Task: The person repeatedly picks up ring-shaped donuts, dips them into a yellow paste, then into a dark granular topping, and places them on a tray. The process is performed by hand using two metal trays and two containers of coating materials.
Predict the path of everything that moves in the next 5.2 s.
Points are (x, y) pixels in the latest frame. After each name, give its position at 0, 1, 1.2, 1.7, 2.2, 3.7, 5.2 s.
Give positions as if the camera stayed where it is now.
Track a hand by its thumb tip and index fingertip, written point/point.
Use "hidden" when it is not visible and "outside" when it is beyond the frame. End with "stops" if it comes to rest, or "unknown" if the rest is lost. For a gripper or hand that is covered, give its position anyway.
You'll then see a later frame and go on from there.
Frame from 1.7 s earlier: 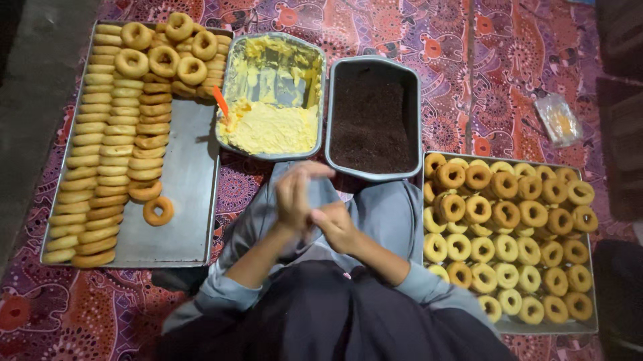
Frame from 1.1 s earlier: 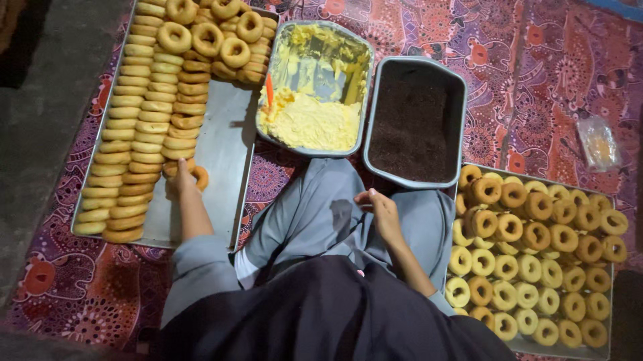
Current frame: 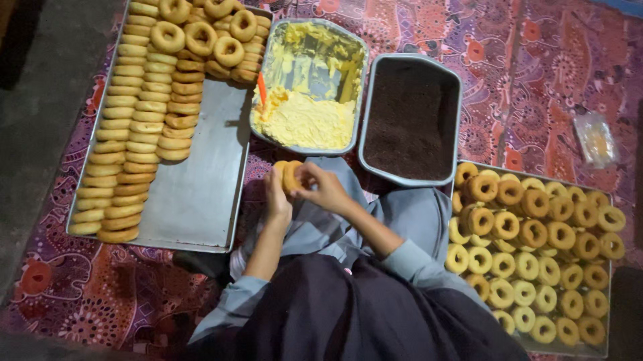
golden ring donut: (293, 178) (273, 149) (312, 123) (323, 133) (353, 179) (448, 143) (459, 208)
golden ring donut: (280, 174) (271, 165) (275, 157) (286, 159) (320, 173) (407, 155) (439, 205)
left hand: (271, 169)/(280, 166) (256, 157)/(275, 149) (260, 157)/(271, 150) (264, 161)/(281, 152) (302, 167)/(317, 159) (395, 166)/(392, 161) (212, 187)/(189, 180)
right hand: (297, 192)/(300, 174) (287, 164)/(283, 153) (307, 136)/(303, 127) (316, 142)/(314, 135) (344, 187)/(345, 174) (439, 157)/(436, 147) (448, 203)/(449, 194)

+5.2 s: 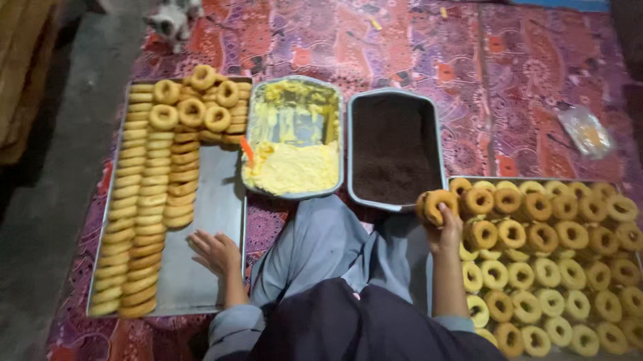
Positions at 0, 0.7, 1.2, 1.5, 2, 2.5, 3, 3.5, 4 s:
golden ring donut: (439, 207) (473, 229) (566, 267) (607, 246) outside outside (598, 228) stops
golden ring donut: (426, 209) (452, 229) (527, 269) (557, 253) (620, 248) hidden hidden hidden hidden
metal tray of plain donuts: (176, 191) (169, 190) (187, 169) (206, 178) (211, 199) (212, 178) (175, 183) (168, 187) (168, 187)
left hand: (218, 232)/(196, 230) (248, 231)/(231, 220) (249, 222)/(231, 213) (252, 216)/(237, 206) (254, 228)/(236, 223) (256, 230)/(235, 227) (238, 224)/(233, 227) (159, 277)/(121, 271) (210, 248)/(193, 245)
right hand: (442, 206)/(441, 197) (467, 229)/(464, 221) (551, 262)/(544, 255) (586, 246)/(581, 243) outside outside/(641, 259) (579, 270)/(577, 272) (482, 226)/(487, 224) (432, 192)/(433, 190)

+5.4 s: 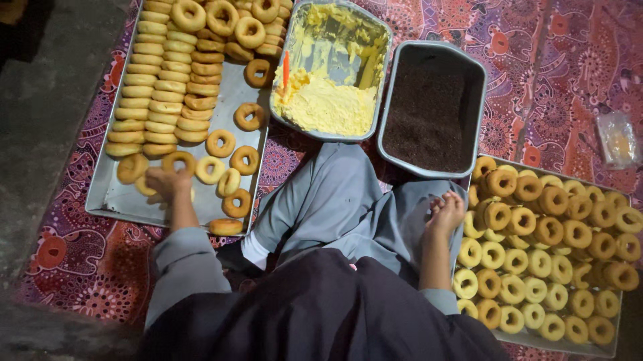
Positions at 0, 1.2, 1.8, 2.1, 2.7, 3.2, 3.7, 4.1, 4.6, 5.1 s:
golden ring donut: (149, 183) (317, 170) (306, 132) (310, 125) (320, 137) (348, 117) (436, 150) (456, 157) (440, 128) (562, 238)
golden ring donut: (179, 163) (301, 182) (296, 158) (295, 150) (297, 149) (305, 151) (400, 147) (422, 136) (421, 144) (541, 243)
brown ring donut: (133, 167) (148, 167) stops
left hand: (181, 164)/(145, 170) (287, 165)/(305, 159) (279, 147)/(297, 142) (278, 152)/(294, 143) (284, 153)/(295, 143) (288, 157)/(300, 147) (395, 150)/(397, 147) (416, 140)/(412, 140) (404, 139)/(416, 132) (363, 165)/(355, 163)
right hand: (449, 193)/(452, 190) (317, 189)/(316, 171) (314, 152)/(308, 141) (313, 144)/(312, 132) (321, 156)/(318, 143) (338, 128)/(339, 119) (427, 157)/(430, 151) (467, 166)/(461, 157) (447, 137)/(460, 125) (537, 247)/(547, 244)

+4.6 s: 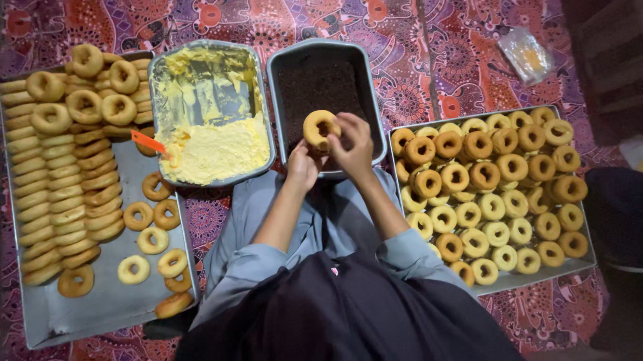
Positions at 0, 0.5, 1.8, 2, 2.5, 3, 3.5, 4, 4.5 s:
golden ring donut: (321, 128) (492, 176) (526, 196) stops
golden ring donut: (318, 146) (479, 186) hidden hidden hidden hidden hidden hidden hidden
golden ring donut: (138, 216) (138, 216) (138, 216) (135, 207) (149, 240) (226, 216) (226, 211) (221, 209) (215, 202)
golden ring donut: (167, 214) (167, 214) (167, 214) (165, 206) (177, 210) (236, 213) (236, 142) (236, 143) (205, 192)
left hand: (309, 142)/(318, 129) (279, 185)/(272, 185) (171, 209)/(161, 201) (164, 208)/(141, 198) (169, 213)/(150, 211) (202, 214)/(224, 196) (199, 214)/(218, 200) (204, 210)/(206, 200) (191, 200)/(211, 182)
right hand: (332, 134)/(336, 119) (477, 191)/(485, 183) (489, 215)/(500, 211) (448, 199)/(457, 194) (305, 196)/(305, 182) (242, 238)/(233, 211) (242, 153)/(230, 147) (239, 156)/(233, 151) (220, 206)/(208, 200)

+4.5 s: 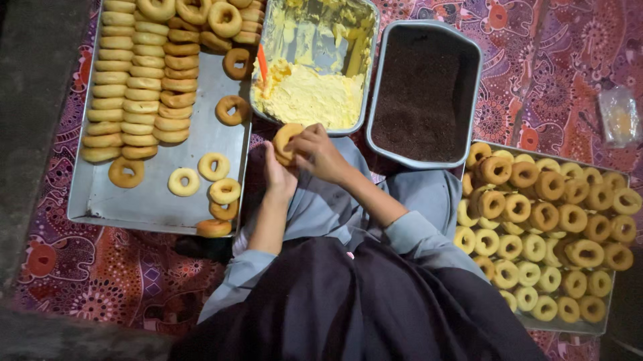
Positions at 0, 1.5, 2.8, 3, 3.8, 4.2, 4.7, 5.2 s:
golden ring donut: (282, 152) (303, 137) (294, 147) (285, 150) (322, 160) (385, 149) (396, 128) (403, 141)
golden ring donut: (290, 139) (320, 142) (317, 125) (322, 104) (347, 137) (423, 147) (444, 143) (427, 128)
left hand: (265, 141)/(287, 132) (296, 148)/(313, 137) (291, 156)/(298, 142) (274, 163)/(284, 148) (318, 160)/(327, 147) (388, 153)/(390, 145) (402, 127)/(400, 123) (398, 135)/(409, 131)
right hand: (300, 158)/(293, 148) (327, 161)/(320, 147) (318, 139)/(313, 128) (318, 112)/(316, 105) (342, 155)/(341, 143) (415, 147)/(417, 143) (452, 144)/(449, 138) (432, 137)/(433, 128)

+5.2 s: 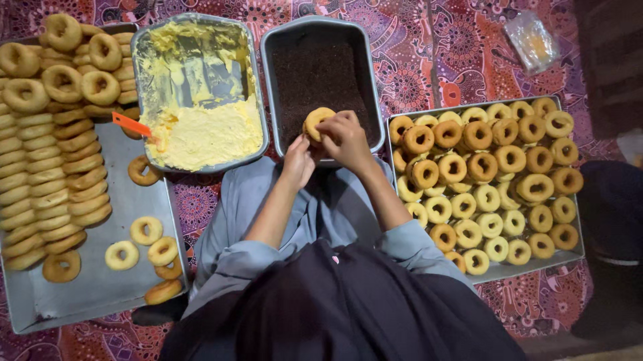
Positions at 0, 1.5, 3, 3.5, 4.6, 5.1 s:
golden ring donut: (314, 138) (365, 143) hidden hidden hidden hidden
golden ring donut: (320, 123) (377, 140) (492, 192) stops
pale yellow ring donut: (147, 231) (147, 231) (147, 231) (129, 239) (219, 195) (237, 185)
pale yellow ring donut: (122, 255) (122, 255) (122, 255) (117, 241) (229, 219) (200, 181)
pale yellow ring donut: (163, 252) (163, 252) (163, 252) (163, 252) (163, 252) (214, 176)
left hand: (306, 135)/(316, 127) (331, 136)/(335, 131) (158, 216)/(144, 222) (138, 231)/(117, 242) (223, 215)/(232, 210) (220, 183)/(200, 173)
right hand: (324, 132)/(320, 123) (388, 140)/(379, 134) (451, 166)/(467, 163) (340, 157)/(349, 145) (237, 201)/(232, 191) (252, 194)/(250, 181)

